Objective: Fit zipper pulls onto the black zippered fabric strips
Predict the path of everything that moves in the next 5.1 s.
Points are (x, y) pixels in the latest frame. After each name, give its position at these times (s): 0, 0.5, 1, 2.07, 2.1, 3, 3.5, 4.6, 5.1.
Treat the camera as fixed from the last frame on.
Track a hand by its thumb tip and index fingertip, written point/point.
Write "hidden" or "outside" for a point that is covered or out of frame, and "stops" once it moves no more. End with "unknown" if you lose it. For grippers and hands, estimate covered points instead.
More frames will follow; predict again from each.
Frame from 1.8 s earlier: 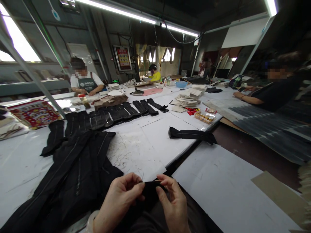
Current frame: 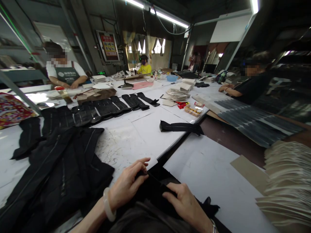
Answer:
black zippered fabric strip: (160, 190) (158, 189) (149, 186) (144, 188) (145, 188) (147, 189) (143, 190) (139, 190) (148, 199)
left hand: (145, 174)/(147, 177) (146, 177)/(150, 180) (144, 179)/(145, 178) (145, 181)/(147, 179) (145, 180)/(147, 180) (145, 180)/(144, 183) (140, 174)/(140, 181) (118, 175)/(111, 189) unknown
right hand: (165, 191)/(164, 202) (151, 179)/(152, 191) (152, 179)/(149, 182) (152, 176)/(145, 177) (152, 174)/(145, 177) (149, 176)/(146, 176) (142, 175)/(143, 180) (163, 188)/(163, 192) (145, 206)/(150, 207)

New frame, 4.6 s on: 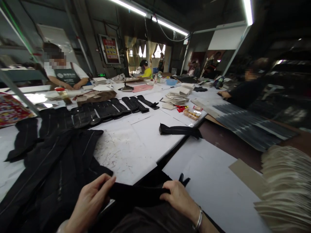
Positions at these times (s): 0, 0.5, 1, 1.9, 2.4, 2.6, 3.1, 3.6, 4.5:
black zippered fabric strip: (138, 194) (147, 205) (141, 224) (157, 218) (158, 217) (158, 217) (159, 217) (163, 214) (163, 203)
right hand: (162, 193)/(162, 197) (143, 212)/(148, 213) (154, 216)/(155, 202) (163, 199)/(166, 203) (163, 203)/(166, 204) (163, 203)/(167, 206) (162, 200)/(166, 204) (165, 194)/(167, 198) (168, 188)/(165, 184)

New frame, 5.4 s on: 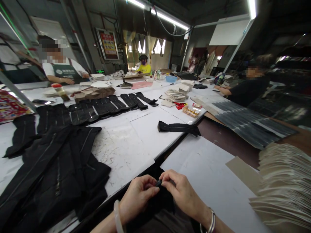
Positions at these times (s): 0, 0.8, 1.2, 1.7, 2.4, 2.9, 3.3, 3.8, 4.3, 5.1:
black zippered fabric strip: (158, 196) (159, 193) (152, 188) (148, 188) (148, 188) (152, 189) (162, 165) (157, 183) stops
left hand: (160, 189)/(157, 189) (161, 185)/(154, 185) (151, 176)/(148, 180) (149, 178)/(145, 182) (145, 177)/(142, 183) (150, 177)/(150, 181) (153, 146)/(150, 152) (150, 175)/(151, 165) (150, 169)/(151, 170) (153, 170)/(152, 173)
right hand: (165, 182)/(164, 186) (160, 183)/(162, 180) (158, 179)/(157, 184) (155, 178)/(154, 185) (155, 176)/(155, 182) (157, 177)/(159, 182) (162, 174)/(164, 177) (163, 188)/(165, 193) (163, 191)/(161, 191) (158, 175)/(156, 183)

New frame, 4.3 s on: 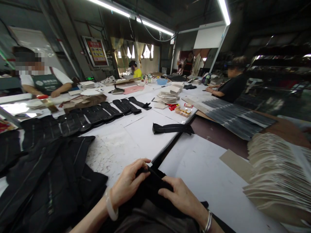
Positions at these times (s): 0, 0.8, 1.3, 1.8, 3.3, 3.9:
black zippered fabric strip: (155, 186) (155, 185) (153, 184) (149, 180) (142, 180) (140, 185)
left hand: (147, 171)/(147, 173) (150, 172)/(149, 175) (148, 170)/(150, 155) (146, 171)/(144, 173) (143, 172)/(145, 172) (137, 177)/(139, 184)
right hand: (161, 191)/(159, 192) (155, 176)/(154, 184) (156, 175)/(157, 183) (155, 171)/(153, 173) (152, 173)/(142, 170) (143, 170)/(141, 173)

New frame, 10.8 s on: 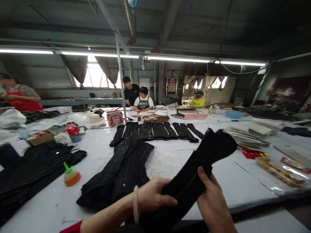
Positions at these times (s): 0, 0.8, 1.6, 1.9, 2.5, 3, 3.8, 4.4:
black zippered fabric strip: (187, 183) (164, 226) outside outside (168, 232) (171, 232) (170, 225) (169, 223)
left hand: (179, 208)/(181, 196) (160, 219)/(160, 224) outside/(166, 229) (165, 229)/(166, 231) (169, 218)/(167, 223) (171, 220)/(169, 223) (169, 212)/(165, 219) (169, 212)/(167, 220)
right hand: (200, 165)/(199, 163) (186, 217)/(182, 210) (176, 216)/(176, 221) (172, 215)/(173, 220) (172, 211)/(172, 214) (174, 208)/(173, 211) (181, 206)/(176, 201) (181, 206)/(174, 210)

